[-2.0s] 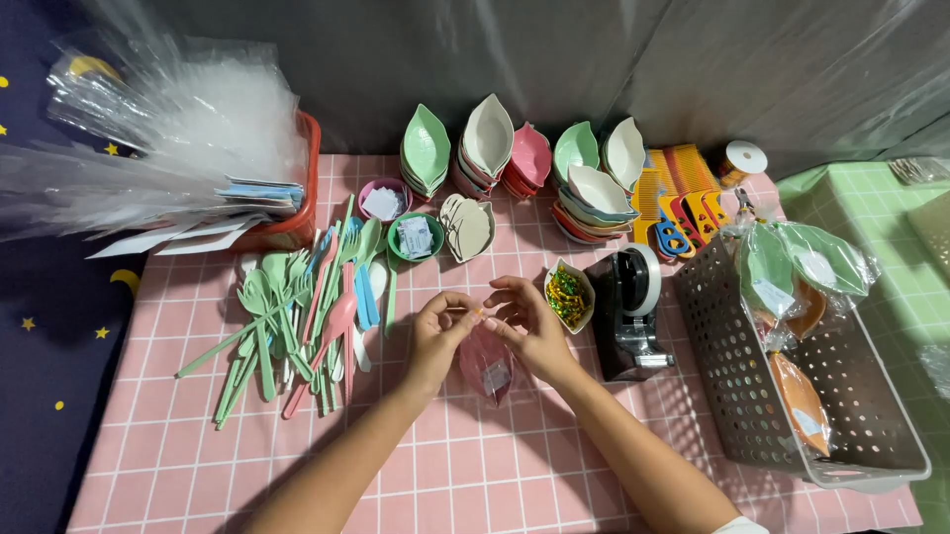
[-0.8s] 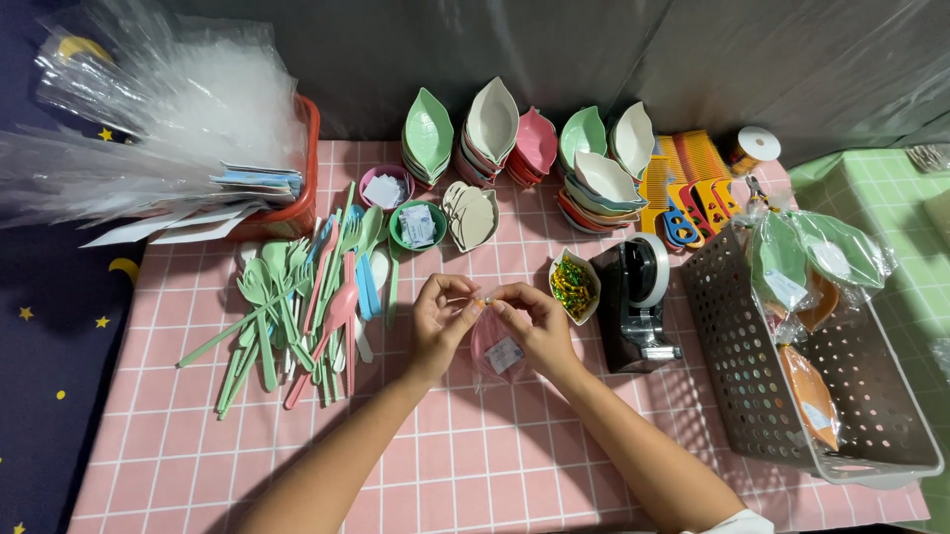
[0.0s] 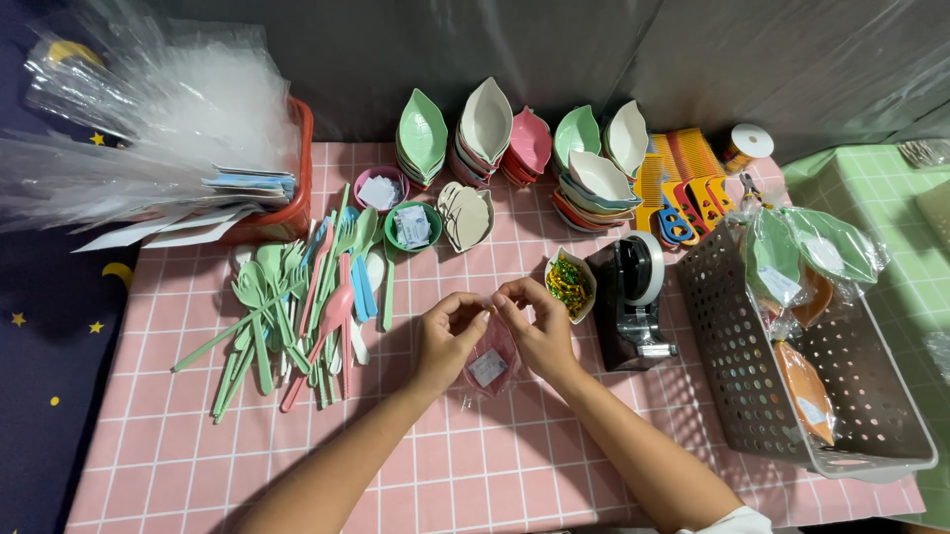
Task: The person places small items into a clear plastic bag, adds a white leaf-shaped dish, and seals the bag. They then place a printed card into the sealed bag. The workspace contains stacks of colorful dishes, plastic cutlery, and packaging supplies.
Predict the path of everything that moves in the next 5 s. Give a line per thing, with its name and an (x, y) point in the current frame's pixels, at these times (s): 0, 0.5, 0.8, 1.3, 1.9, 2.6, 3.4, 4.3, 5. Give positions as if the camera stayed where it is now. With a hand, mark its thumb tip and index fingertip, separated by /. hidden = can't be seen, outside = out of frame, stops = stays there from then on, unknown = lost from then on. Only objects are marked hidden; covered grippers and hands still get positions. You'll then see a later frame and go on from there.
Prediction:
left hand: (493, 313)/(494, 299) (487, 305)/(489, 298) (483, 297)/(482, 295) (477, 297)/(473, 302) (475, 298)/(467, 305) (468, 312)/(483, 319) (467, 303)/(482, 297) (489, 307)/(488, 297) (487, 325)/(489, 317)
right hand: (491, 298)/(494, 299) (497, 293)/(491, 293) (497, 294)/(493, 292) (476, 307)/(477, 299) (469, 313)/(464, 311) (469, 314)/(469, 312) (472, 313)/(474, 308) (493, 294)/(492, 283) (483, 309)/(487, 305)

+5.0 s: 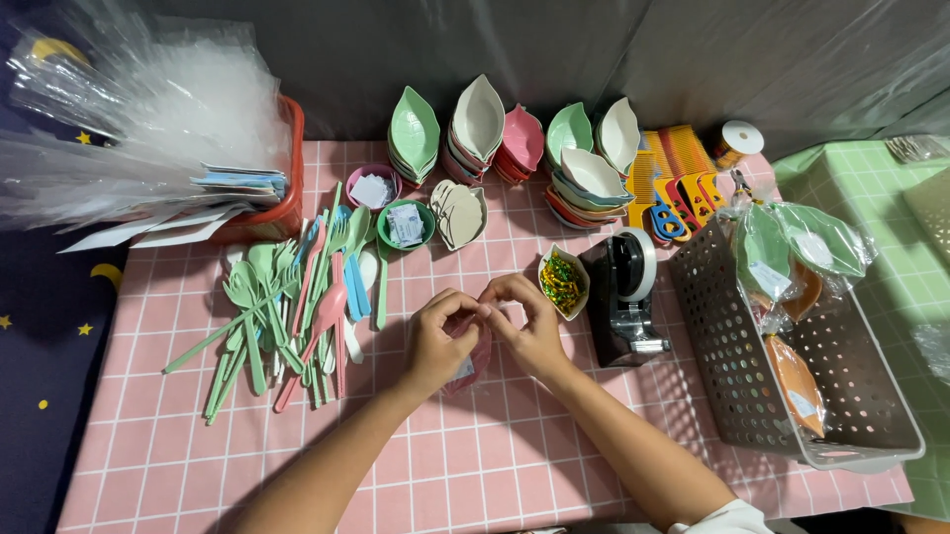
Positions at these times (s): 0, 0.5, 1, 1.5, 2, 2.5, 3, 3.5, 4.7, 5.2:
left hand: (481, 322)/(483, 314) (485, 329)/(484, 327) (487, 328)/(484, 329) (484, 309)/(489, 303) (473, 299)/(477, 308) (468, 298)/(471, 310) (473, 298)/(474, 312) (465, 292)/(465, 297) (473, 299)/(467, 302) (465, 285)/(466, 279)
right hand: (477, 306)/(481, 302) (478, 305)/(480, 307) (477, 304)/(474, 310) (497, 293)/(495, 271) (483, 300)/(487, 277) (487, 295)/(486, 295) (501, 281)/(489, 298) (464, 309)/(465, 300) (460, 317)/(458, 316) (467, 303)/(464, 296)

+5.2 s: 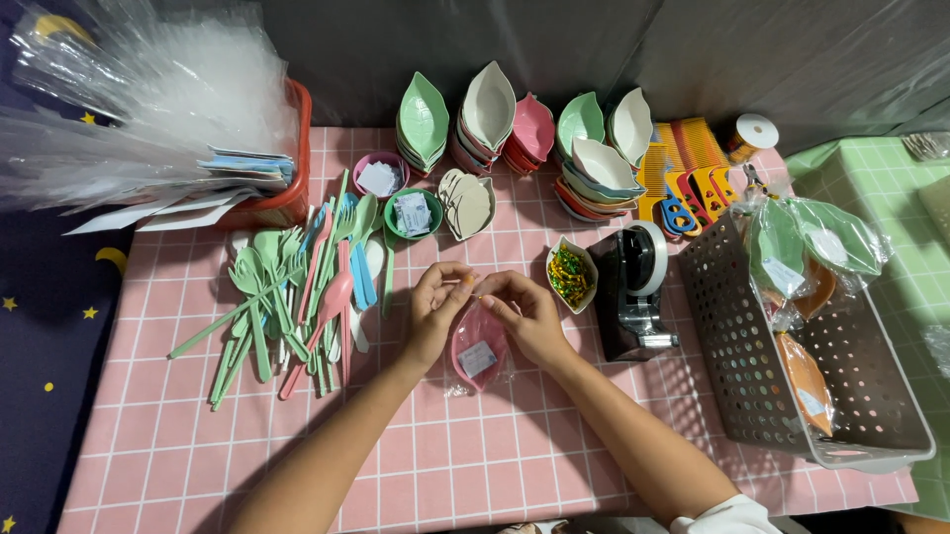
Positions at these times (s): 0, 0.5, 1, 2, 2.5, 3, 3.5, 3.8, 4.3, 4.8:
pink leaf dish in clear bag: (478, 346) (478, 347) (497, 324) (805, 354) (822, 355) stops
left hand: (472, 276)/(474, 270) (487, 293)/(488, 293) (464, 278)/(472, 274) (484, 318)/(491, 298) (456, 296)/(450, 268) (449, 286)/(430, 255) (444, 289)/(427, 260) (419, 297)/(415, 273) (254, 149)/(264, 133) (199, 24)/(239, 11)
right hand: (475, 294)/(472, 287) (495, 282)/(485, 284) (516, 279)/(525, 256) (800, 327)/(811, 303) (488, 306)/(491, 250) (480, 291)/(480, 256) stops

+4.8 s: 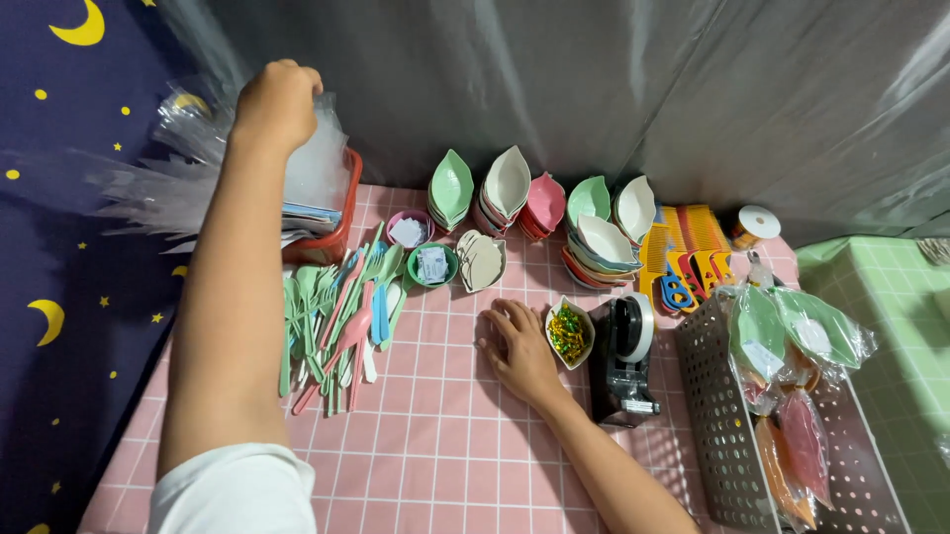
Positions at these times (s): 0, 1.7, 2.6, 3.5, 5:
narrow clear plastic bag: (315, 126) (348, 63) (482, 334) (472, 342) (321, 163)
left hand: (286, 105)/(317, 97) (277, 15)/(275, 56) (456, 321)/(453, 314) (452, 332)/(444, 299) (302, 140)/(305, 135)
right hand: (482, 342)/(485, 311) (482, 340)/(485, 313) (513, 312)/(506, 306) (506, 317)/(504, 313) (485, 332)/(482, 336)

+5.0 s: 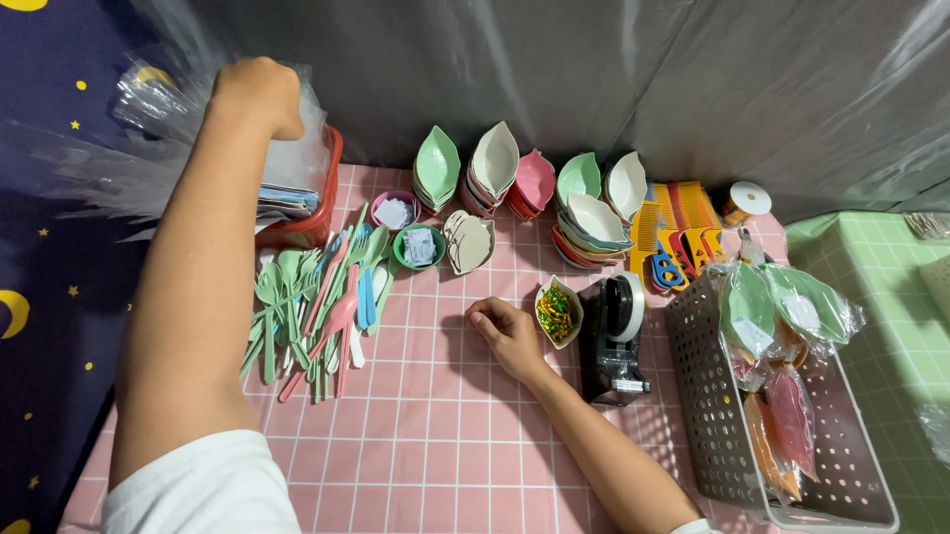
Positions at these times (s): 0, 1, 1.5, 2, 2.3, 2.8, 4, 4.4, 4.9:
wide clear plastic bag: hidden hidden hidden hidden hidden hidden (443, 393) (454, 374) (483, 383)
left hand: (275, 116)/(278, 111) (329, 165)/(271, 144) (282, 110)/(259, 123) (260, 105)/(274, 92) (251, 101)/(270, 107) (257, 91)/(265, 90) (461, 347)/(464, 321) (464, 333)/(451, 323) (458, 329)/(450, 345)

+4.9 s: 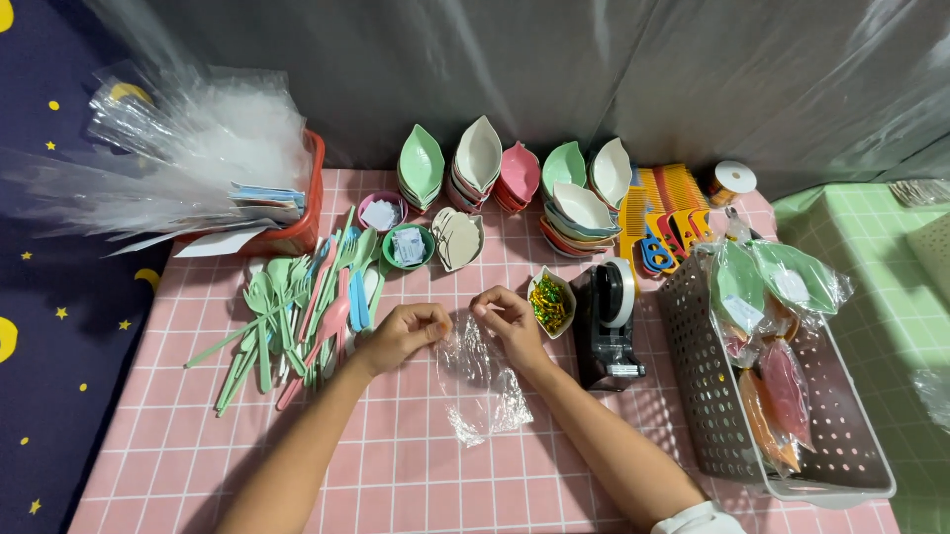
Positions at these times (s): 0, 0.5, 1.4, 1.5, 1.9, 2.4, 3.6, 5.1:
wide clear plastic bag: (481, 380) (469, 378) (496, 411) (496, 410) (492, 412) (472, 384) (464, 387) (448, 364)
white leaf-shaped dish: (582, 206) (582, 206) (582, 206) (581, 204) (562, 182) (470, 243) (437, 298) (452, 305)
left hand: (452, 327)/(445, 343) (436, 293)/(442, 293) (562, 189)/(553, 183) (559, 186)/(553, 183) (526, 188)/(534, 170) (455, 268)/(458, 242) (422, 282)/(440, 248) (449, 323)/(450, 292)
right hand: (475, 306)/(479, 313) (468, 323)/(488, 341) (464, 361)/(485, 365) (464, 361)/(485, 364) (464, 360)/(484, 362) (472, 328)/(484, 339) (469, 334)/(481, 336) (471, 312)/(479, 269)

